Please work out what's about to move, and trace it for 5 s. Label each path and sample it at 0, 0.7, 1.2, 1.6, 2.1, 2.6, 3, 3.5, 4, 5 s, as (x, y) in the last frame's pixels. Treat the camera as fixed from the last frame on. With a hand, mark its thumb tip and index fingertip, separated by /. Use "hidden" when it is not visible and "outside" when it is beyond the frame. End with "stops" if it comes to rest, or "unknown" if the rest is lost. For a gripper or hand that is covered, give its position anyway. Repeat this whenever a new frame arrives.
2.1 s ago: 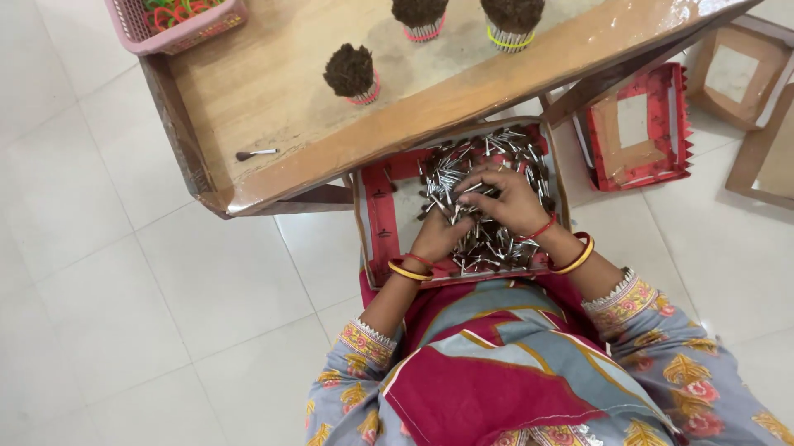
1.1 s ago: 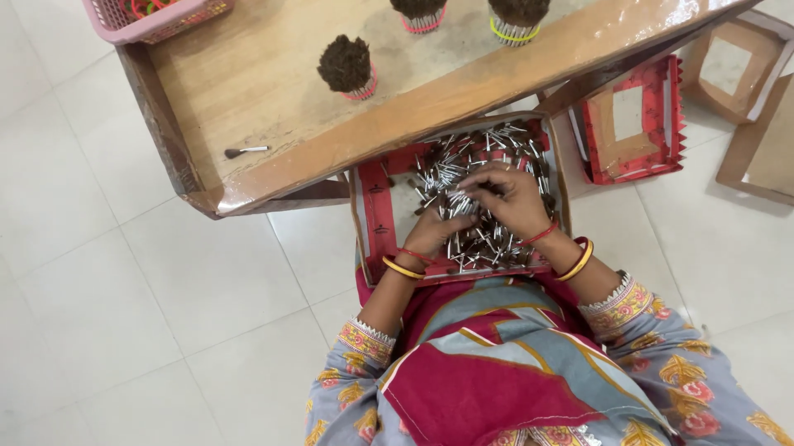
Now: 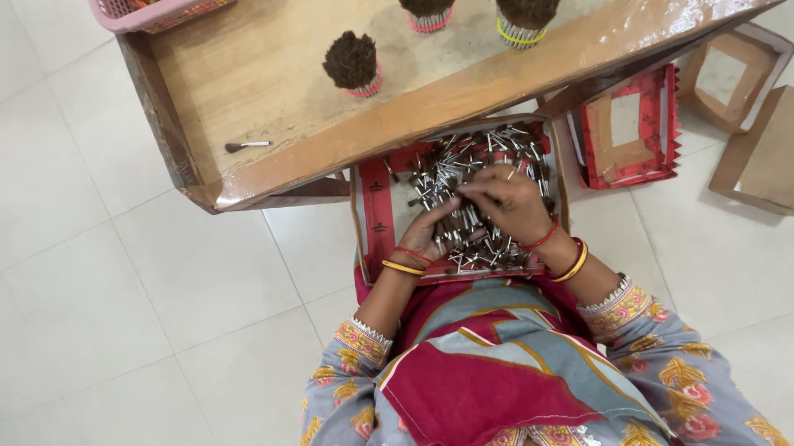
bunch of small brush heads: (452, 227) (449, 205) (452, 194) (453, 220) (450, 210) (461, 228) (459, 209) (455, 226) (454, 230) (448, 221)
left hand: (457, 207)/(464, 194) (464, 212)/(459, 175) (456, 205)/(451, 185) (454, 197)/(459, 185) (469, 214)/(451, 167) (463, 215)/(464, 190) (454, 219)/(458, 206) (460, 219)/(462, 192) stops
right hand: (466, 201)/(462, 190) (449, 249)/(438, 174) (463, 196)/(453, 165) (448, 224)/(441, 188) (452, 219)/(439, 201) (447, 249)/(426, 189) (466, 196)/(456, 172) (450, 251)/(438, 186) (447, 254)/(437, 189) (472, 204)/(463, 197)

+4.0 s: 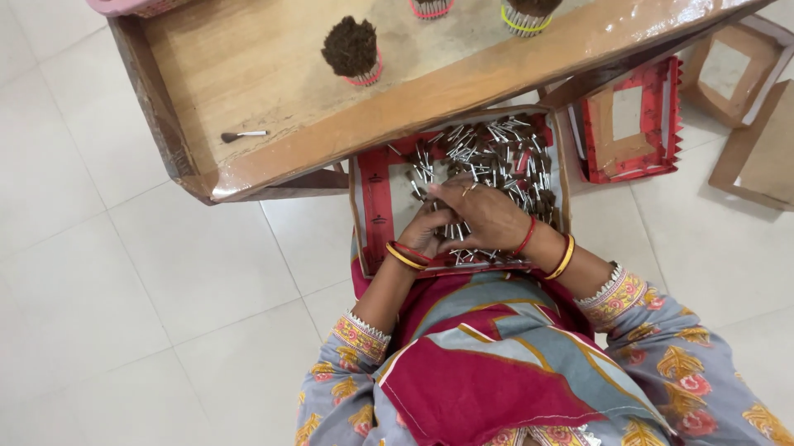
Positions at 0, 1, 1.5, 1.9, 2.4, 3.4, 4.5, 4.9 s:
bunch of small brush heads: (452, 227) (446, 218) (443, 207) (442, 205) (453, 226) (451, 220) (444, 211) (449, 212)
left hand: (453, 218)/(457, 182) (454, 202)/(457, 186) (466, 222)/(447, 166) (463, 218)/(458, 184) (464, 220)/(465, 186) (459, 205)/(459, 186) (466, 214)/(429, 152) (465, 215)/(434, 156)
right hand: (445, 251)/(435, 185) (471, 200)/(462, 193) (454, 224)/(444, 206) (461, 208)/(451, 196) (444, 250)/(417, 202) (475, 207)/(459, 201) (461, 213)/(449, 197) (461, 213)/(451, 192)

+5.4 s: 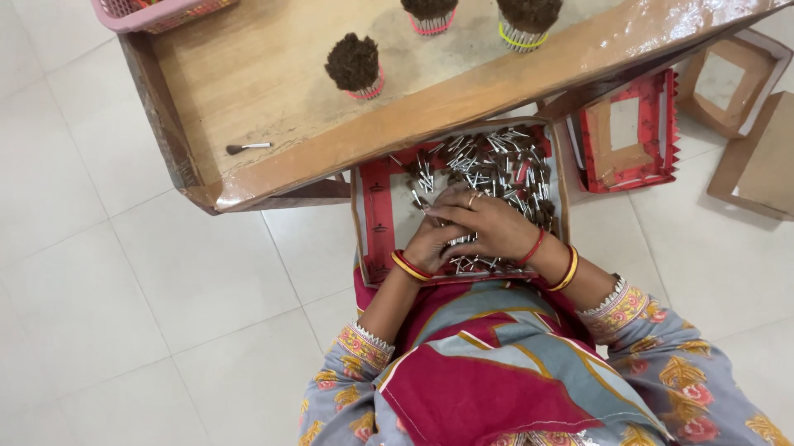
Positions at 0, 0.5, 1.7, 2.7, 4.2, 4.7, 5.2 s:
bunch of small brush heads: (457, 233) (452, 223) (454, 224) (450, 215) (447, 212) (447, 208) (444, 215)
left hand: (468, 229)/(468, 192) (471, 226)/(426, 159) (459, 210)/(457, 195) (468, 217)/(430, 160) (467, 217)/(429, 163) (462, 213)/(434, 161) (455, 213)/(447, 183)
right hand: (450, 258)/(430, 209) (460, 223)/(449, 205) (475, 208)/(465, 200) (453, 226)/(440, 207) (458, 232)/(441, 219) (458, 228)/(444, 218) (464, 213)/(461, 203)

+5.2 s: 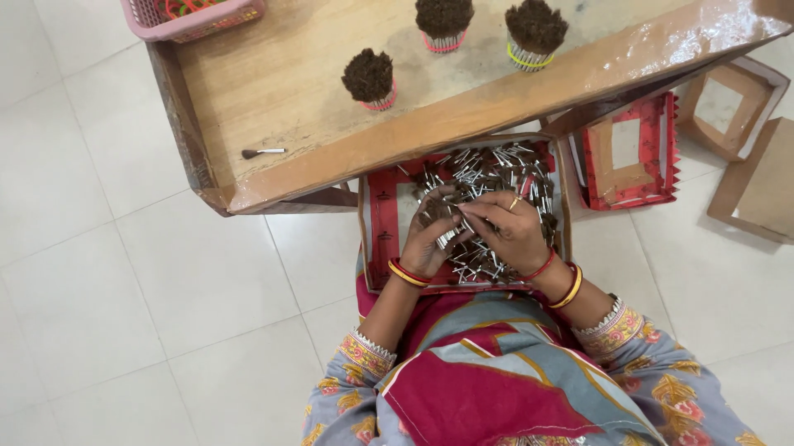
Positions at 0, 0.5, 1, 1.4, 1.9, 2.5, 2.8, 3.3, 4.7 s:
bunch of small brush heads: (445, 221) (439, 216) (444, 215) (458, 238) (451, 217) (445, 213) (452, 223) (456, 234) (452, 228)
left hand: (456, 219)/(449, 190) (460, 219)/(450, 189) (465, 218)/(455, 190) (469, 232)/(470, 200) (468, 221)/(439, 172) (458, 212)/(455, 192) (477, 234)/(458, 178) (469, 229)/(466, 198) (476, 238)/(424, 171)
right hand: (466, 219)/(463, 209) (458, 223)/(453, 214) (467, 219)/(460, 207) (452, 257)/(425, 212) (458, 241)/(441, 232) (463, 235)/(464, 211) (452, 250)/(440, 226) (453, 255)/(437, 205) (469, 231)/(454, 215)

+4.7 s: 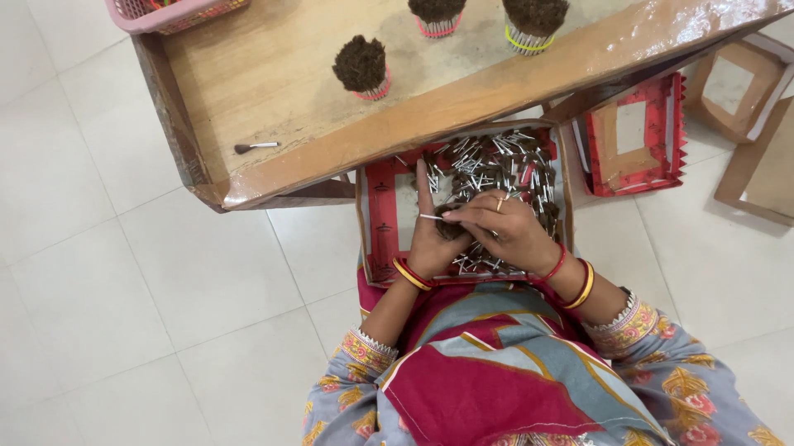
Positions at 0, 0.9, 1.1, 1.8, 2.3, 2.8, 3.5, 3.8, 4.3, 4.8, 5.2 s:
bunch of small brush heads: (449, 222) (464, 227) (465, 226) (456, 226) (463, 226) (447, 217) (453, 234) (456, 185) (464, 192) (446, 210) (445, 196)
left hand: (474, 231)/(419, 165) (471, 231)/(439, 171) (472, 234)/(427, 172) (476, 238)/(462, 185) (470, 239)/(431, 172) (472, 226)/(441, 172) (458, 223)/(461, 201) (467, 204)/(455, 153) (465, 194)/(463, 190) (453, 201)/(459, 186) (454, 206)/(459, 178)
right hand: (466, 225)/(451, 210) (461, 216)/(459, 204) (464, 221)/(459, 211) (459, 255)/(443, 206) (459, 213)/(454, 191) (461, 222)/(453, 208) (449, 264)/(417, 205) (456, 217)/(452, 158) (487, 181)/(482, 156) (469, 197)/(461, 186) (445, 255)/(434, 223)

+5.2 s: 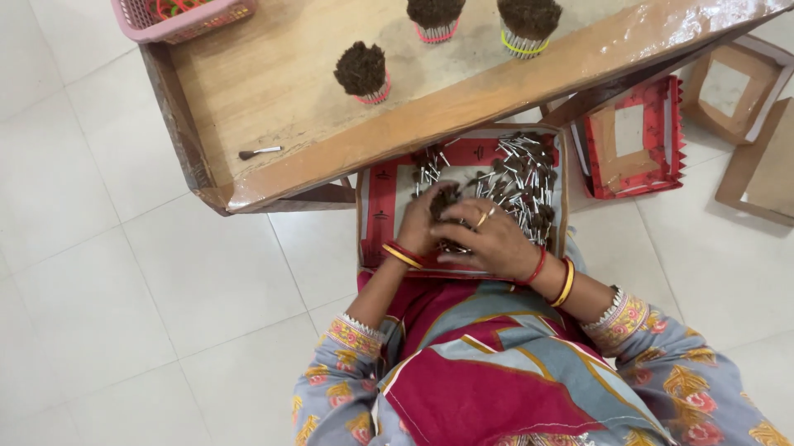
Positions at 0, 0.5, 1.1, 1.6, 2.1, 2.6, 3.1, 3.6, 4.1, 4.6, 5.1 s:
bunch of small brush heads: (444, 203) (446, 217) (449, 235) (442, 214) (439, 219) (455, 238) (452, 233) (441, 216) stops
red cardboard tray of loose brush heads: (462, 202) (477, 196) (474, 203) stops
left hand: (454, 213)/(458, 186) (434, 176)/(431, 172) (457, 220)/(461, 202) (461, 225)/(455, 184) (456, 216)/(457, 201) (467, 229)/(461, 187) (460, 231)/(464, 186) (464, 228)/(444, 172) (453, 215)/(447, 188) (456, 220)/(448, 189) (461, 221)/(453, 184)
right hand: (445, 261)/(433, 229) (491, 279)/(481, 270) (441, 261)/(426, 192) (452, 230)/(437, 205) (466, 203)/(458, 194) (447, 259)/(425, 198) (449, 261)/(423, 204) (461, 223)/(446, 208) (471, 210)/(458, 201) (456, 214)/(449, 205) (459, 212)/(453, 201)

